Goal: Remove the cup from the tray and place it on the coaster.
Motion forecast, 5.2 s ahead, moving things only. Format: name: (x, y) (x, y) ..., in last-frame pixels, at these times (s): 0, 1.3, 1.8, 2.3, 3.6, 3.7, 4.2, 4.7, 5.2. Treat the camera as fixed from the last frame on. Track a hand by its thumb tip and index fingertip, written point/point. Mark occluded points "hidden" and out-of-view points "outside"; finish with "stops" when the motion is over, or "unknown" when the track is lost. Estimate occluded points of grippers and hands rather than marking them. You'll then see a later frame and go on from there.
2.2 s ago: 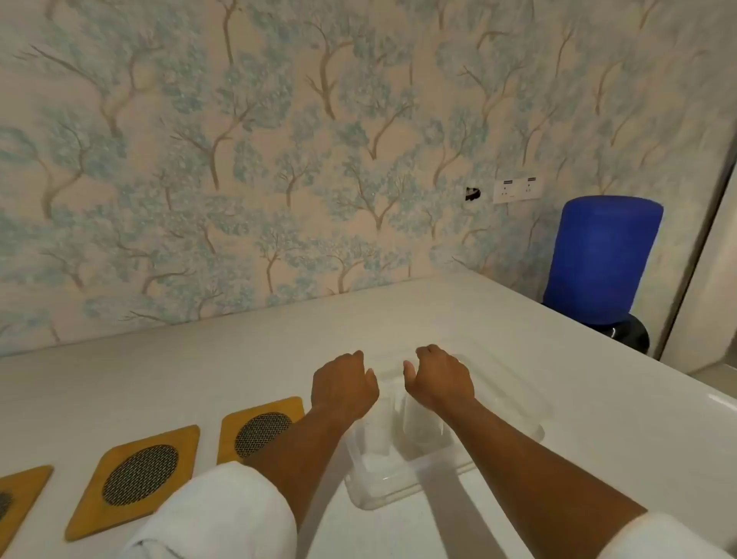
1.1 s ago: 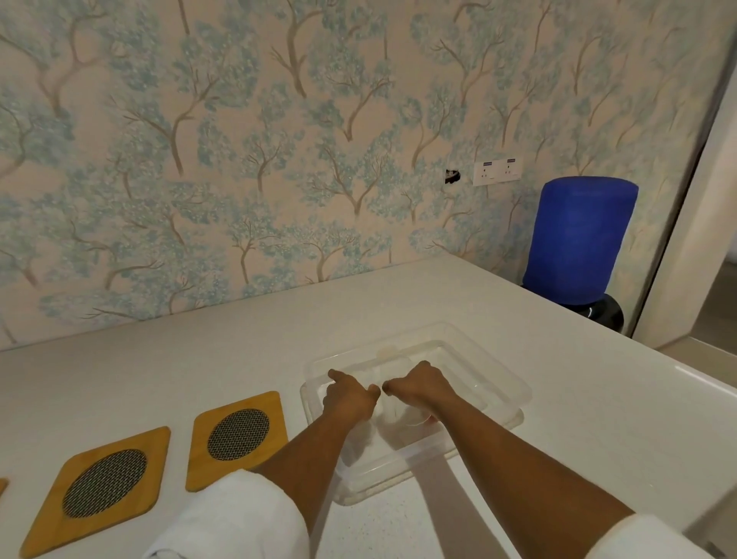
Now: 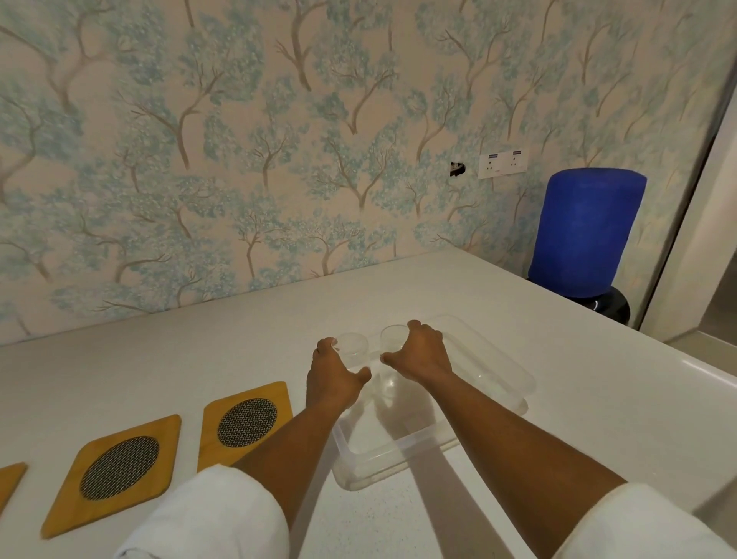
clear drinking glass: hidden hidden hidden (464, 353) (454, 353) (454, 351) (434, 297) (336, 298) (249, 346)
left hand: (371, 370)/(334, 341) (462, 368)/(438, 362) (469, 385)/(445, 382) (475, 367)/(449, 349) (438, 373)/(431, 371) (437, 381)/(431, 381) (384, 361)/(382, 364) (286, 438)/(274, 413) (249, 516)/(237, 481)
right hand: (384, 353)/(412, 327) (460, 366)/(470, 358) (461, 378)/(473, 382) (440, 342)/(472, 327) (440, 359)/(467, 338) (441, 354)/(467, 331) (412, 301)/(443, 283) (314, 296)/(352, 272) (228, 344)/(264, 321)

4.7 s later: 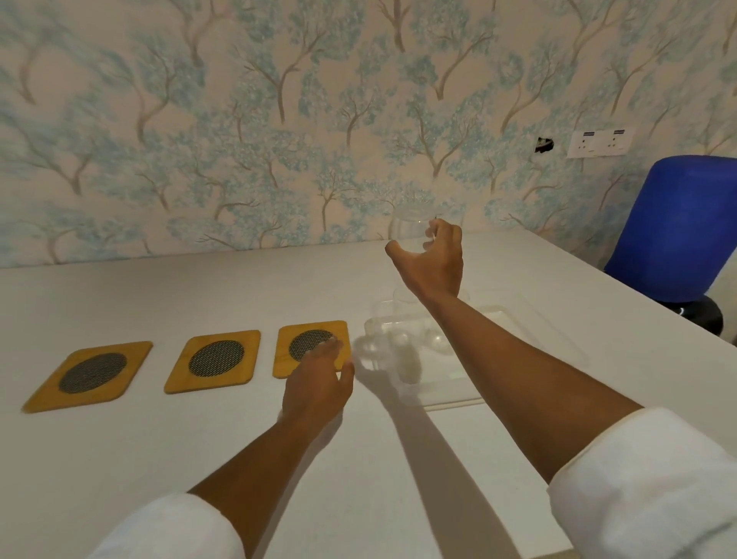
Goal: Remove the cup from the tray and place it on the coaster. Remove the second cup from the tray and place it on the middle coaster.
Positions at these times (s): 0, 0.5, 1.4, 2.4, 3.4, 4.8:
clear drinking glass: (411, 244) (334, 275) (307, 320) stops
clear drinking glass: (385, 326) (385, 326) (385, 326) (385, 326) (405, 316) (243, 278)
left hand: (349, 358)/(340, 339) (313, 411)/(304, 386) (317, 410)/(307, 384) (319, 410)/(310, 383) (319, 410)/(308, 383) (254, 420)/(243, 393)
right hand: (390, 241)/(426, 226) (314, 272)/(343, 259) (291, 321)/(318, 307) (353, 273)/(383, 263) (390, 316)/(427, 303) (224, 264)/(262, 249)

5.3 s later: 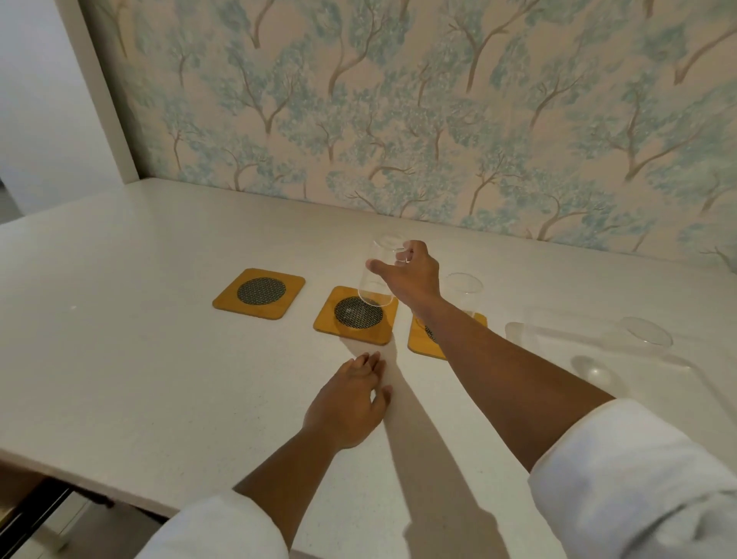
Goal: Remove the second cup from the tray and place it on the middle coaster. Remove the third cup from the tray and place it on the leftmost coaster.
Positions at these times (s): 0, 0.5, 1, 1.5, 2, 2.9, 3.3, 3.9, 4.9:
clear drinking glass: (382, 271) (362, 287) stops
clear drinking glass: (624, 353) (624, 353) (624, 353) (624, 353) (624, 353) (624, 353) (629, 355) (636, 316) (498, 234)
left hand: (391, 384)/(382, 355) (392, 383)/(377, 349) (392, 384)/(375, 351) (393, 385)/(381, 354) (393, 383)/(384, 354) (471, 405)/(451, 369) (472, 405)/(451, 369) (472, 405)/(450, 369) (360, 373)/(346, 346)
right hand: (368, 259)/(402, 246) (348, 280)/(380, 263) (342, 282)/(380, 266) (373, 253)/(416, 241) (481, 246)/(526, 240) (622, 321)/(690, 340) (607, 336)/(660, 354) (615, 306)/(655, 308) (476, 221)/(513, 217)

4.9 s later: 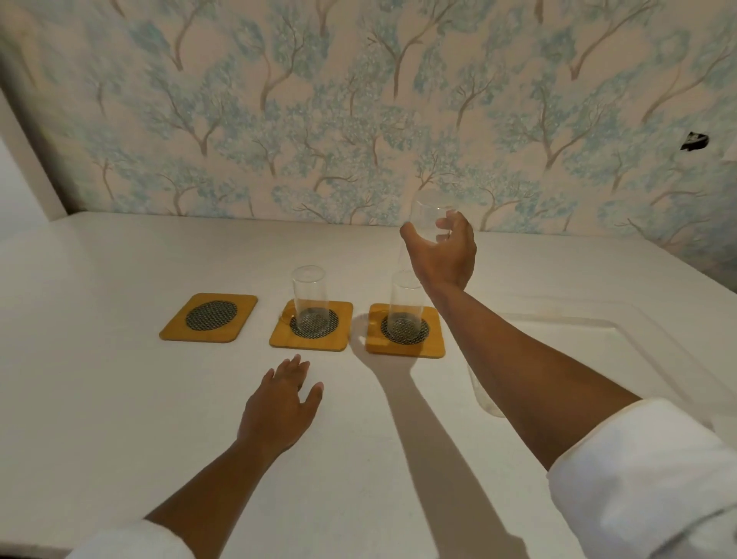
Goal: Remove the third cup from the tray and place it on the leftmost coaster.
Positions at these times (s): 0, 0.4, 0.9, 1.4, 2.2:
clear drinking glass: (430, 231) (334, 233) (262, 238) (223, 261) (202, 288)
left hand: (319, 382)/(304, 358) (269, 370)/(255, 349) (256, 370)/(246, 346) (253, 367)/(246, 343) (255, 366)/(252, 345)
right hand: (407, 221)/(441, 213) (314, 220)/(350, 207) (241, 230)/(274, 220) (199, 255)/(237, 243) (182, 290)/(214, 278)

